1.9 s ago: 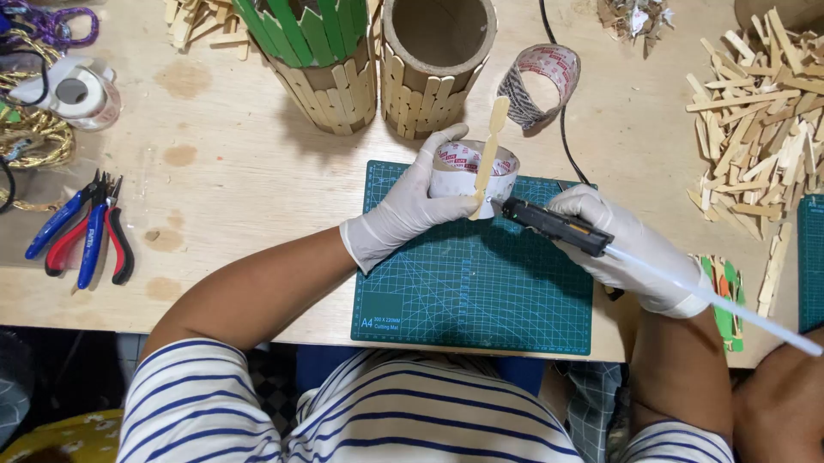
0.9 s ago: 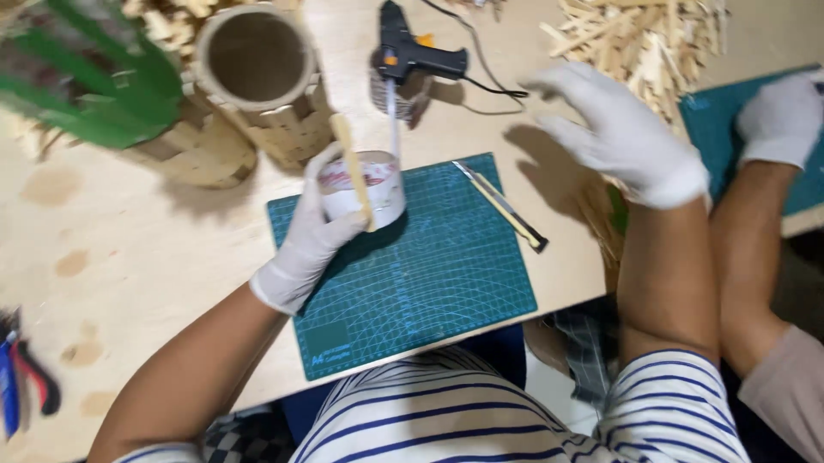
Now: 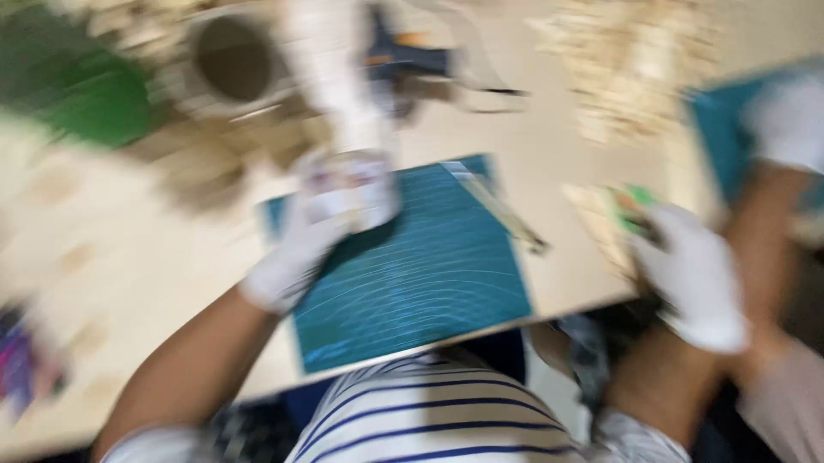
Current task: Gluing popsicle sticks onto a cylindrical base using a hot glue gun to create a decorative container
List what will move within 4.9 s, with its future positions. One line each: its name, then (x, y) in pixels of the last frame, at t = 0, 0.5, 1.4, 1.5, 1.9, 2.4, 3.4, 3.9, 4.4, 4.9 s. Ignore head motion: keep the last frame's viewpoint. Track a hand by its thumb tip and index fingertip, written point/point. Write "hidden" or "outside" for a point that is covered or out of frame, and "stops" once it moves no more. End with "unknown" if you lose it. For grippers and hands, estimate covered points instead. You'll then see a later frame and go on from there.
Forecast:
white tape-roll core with a wooden stick attached: (350, 190) (378, 189) (358, 199) (358, 196) (352, 198) (366, 198) (368, 192) (369, 195) (361, 194) (358, 195)
short green popsicle stick: hidden hidden (401, 217) (394, 217) (397, 214) (401, 222) (397, 215) (398, 214) (386, 210) (386, 213)
left hand: (378, 221)/(358, 160) (386, 219)/(356, 151) (377, 229)/(350, 156) (364, 230)/(347, 153) (361, 232)/(342, 153) (378, 233)/(354, 156) (376, 227)/(354, 150) (386, 238)/(356, 155) (370, 224)/(350, 151) (367, 224)/(349, 152)
right hand: (631, 240)/(635, 214) (545, 192)/(550, 170) (405, 224)/(417, 196) (405, 227)/(410, 198) (405, 221)/(410, 190) (412, 226)/(415, 200) (401, 218)/(399, 193) (394, 215)/(402, 186) (393, 236)/(391, 177) (388, 240)/(386, 182)

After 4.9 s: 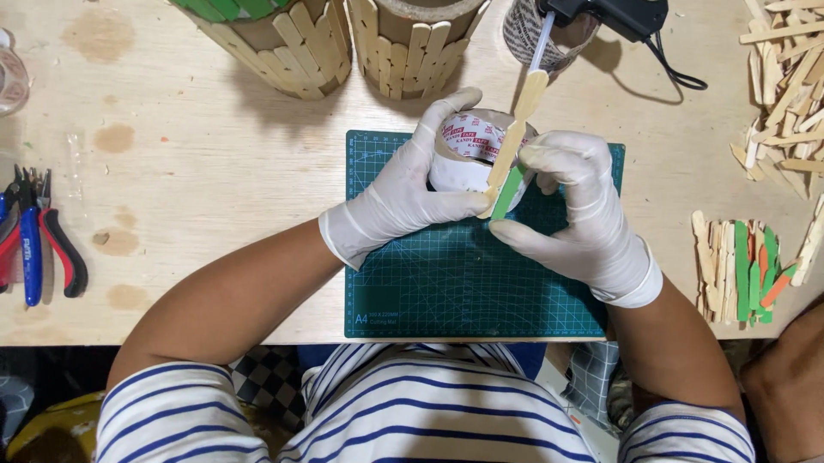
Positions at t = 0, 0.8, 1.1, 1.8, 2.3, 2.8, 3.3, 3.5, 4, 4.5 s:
black hot glue gun: (605, 13) (605, 13) (605, 13) (605, 13) (605, 13) (605, 13) outside outside outside (632, 160)
short green popsicle stick: (507, 193) (505, 194) (504, 192) (505, 192) (504, 192) (503, 188) (498, 178) stops
left hand: (488, 204)/(478, 96) (488, 205)/(480, 98) (488, 205)/(479, 95) (489, 203)/(478, 97) (489, 204)/(478, 98) (480, 204)/(474, 94) (477, 195)/(470, 92) (473, 194)/(467, 93) (463, 194)/(467, 95) (477, 203)/(469, 97)
right hand: (489, 220)/(525, 154) (488, 218)/(524, 157) (487, 216)/(523, 156) (487, 221)/(525, 153) (484, 216)/(523, 154) (600, 57)/(613, 0) (612, 45)/outside (628, 48)/outside (750, 54)/outside (632, 224)/(602, 157)

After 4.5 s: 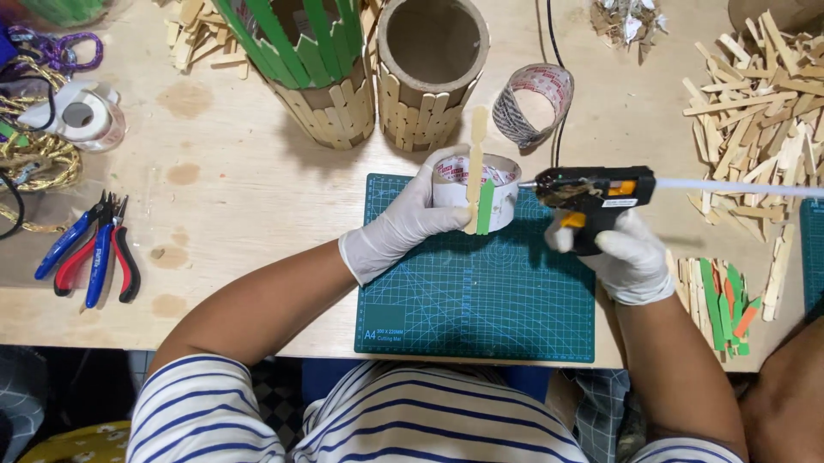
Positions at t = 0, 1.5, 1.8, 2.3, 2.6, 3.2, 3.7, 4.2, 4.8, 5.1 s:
black hot glue gun: (595, 195) (569, 225) (558, 228) (556, 219) stops
short green popsicle stick: (485, 207) (471, 201) (472, 201) (472, 197) stops
right hand: (600, 245)/(573, 194) (561, 252)/(554, 215) (543, 238)/(549, 214) (547, 233)/(549, 212) (547, 235)/(553, 214) (545, 231)/(551, 217) (546, 233)/(547, 210) (548, 235)/(554, 211) stops

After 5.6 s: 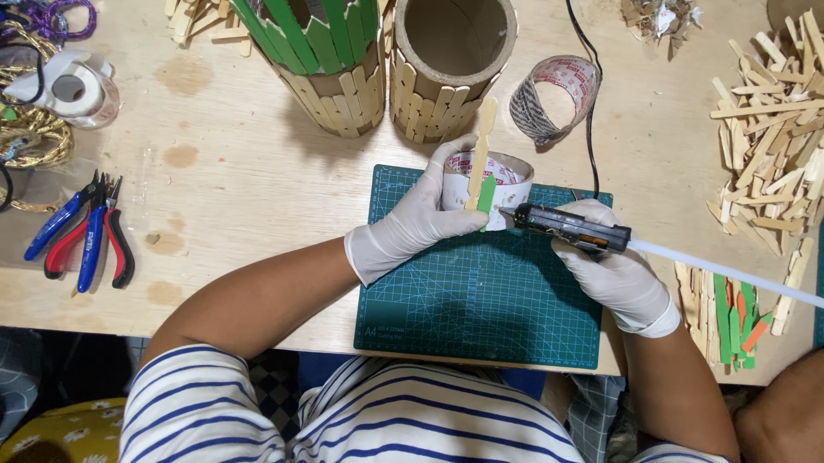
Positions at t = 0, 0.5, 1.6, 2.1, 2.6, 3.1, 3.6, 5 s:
black hot glue gun: (573, 228) (571, 230) (569, 231) (570, 230) (570, 230) (566, 233) (574, 246) (588, 70)
left hand: (493, 233)/(479, 145) (493, 232)/(480, 144) (493, 232)/(480, 147) (494, 232)/(479, 144) (493, 232)/(479, 147) (494, 232)/(479, 146) (484, 217)/(472, 139) (490, 223)/(480, 142)
right hand: (556, 235)/(566, 218) (557, 237)/(566, 220) (555, 236)/(564, 220) (556, 234)/(567, 220) (554, 233)/(563, 222) (557, 230)/(558, 238) (589, 241)/(584, 212) (732, 262)/(747, 228)

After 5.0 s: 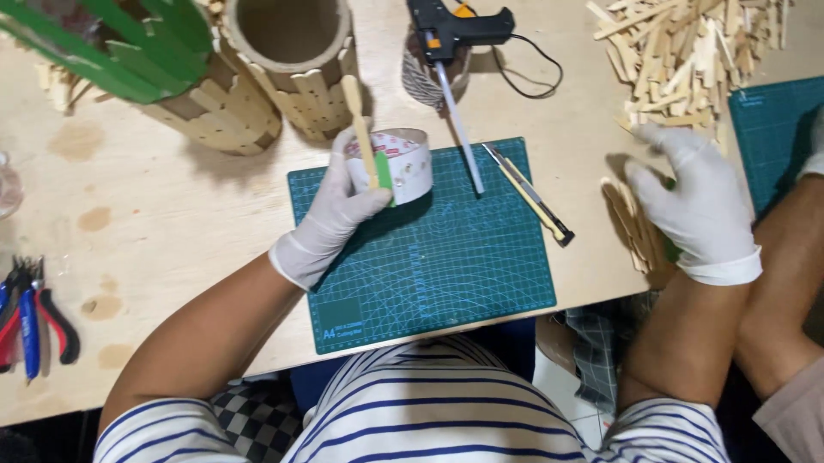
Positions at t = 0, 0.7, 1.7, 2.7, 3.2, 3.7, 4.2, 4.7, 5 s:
notched plain wooden popsicle stick: hidden (613, 197) hidden (570, 235) (521, 202) (480, 222) (468, 202) (436, 178) (448, 167)
left hand: (391, 195)/(367, 123) (390, 192)/(369, 121) (392, 198)/(367, 122) (394, 204)/(373, 128) (408, 209)/(379, 129) stops
right hand: (634, 166)/(640, 131) (615, 221)/(617, 196) (620, 220)/(587, 187) (582, 228)/(587, 247) (541, 193)/(548, 182) (482, 265)/(471, 247) (480, 191)/(476, 174) (430, 165)/(426, 141) (450, 147)/(434, 117)

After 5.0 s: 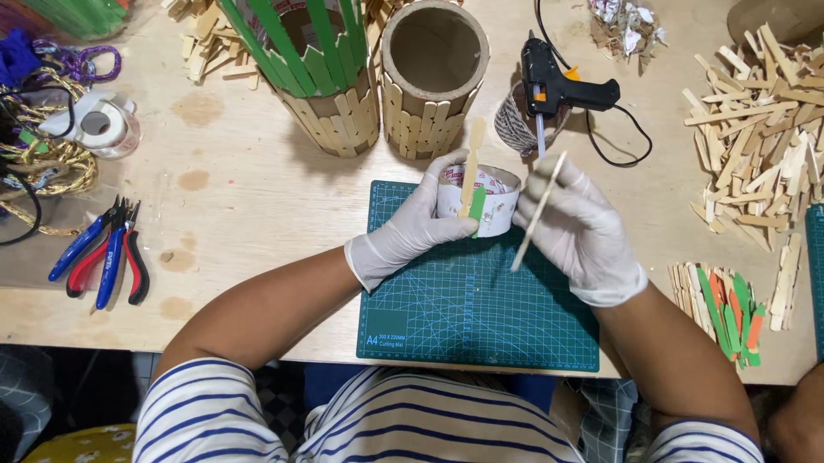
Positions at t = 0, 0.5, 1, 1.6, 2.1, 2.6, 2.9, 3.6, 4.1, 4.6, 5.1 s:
notched plain wooden popsicle stick: (538, 212) (536, 209) (541, 214) (529, 228) (528, 234) (530, 214) (527, 208) (528, 183) (537, 190) (532, 222) (543, 219)
right hand: (546, 195)/(538, 165) (549, 198)/(545, 165) (553, 199)/(551, 180) (540, 231)/(534, 224) (537, 232)/(529, 232) (528, 199)/(562, 139) (522, 191)/(537, 155) (528, 168)/(529, 114) (549, 154)/(540, 116) (539, 203)/(559, 166) (543, 196)/(538, 166)

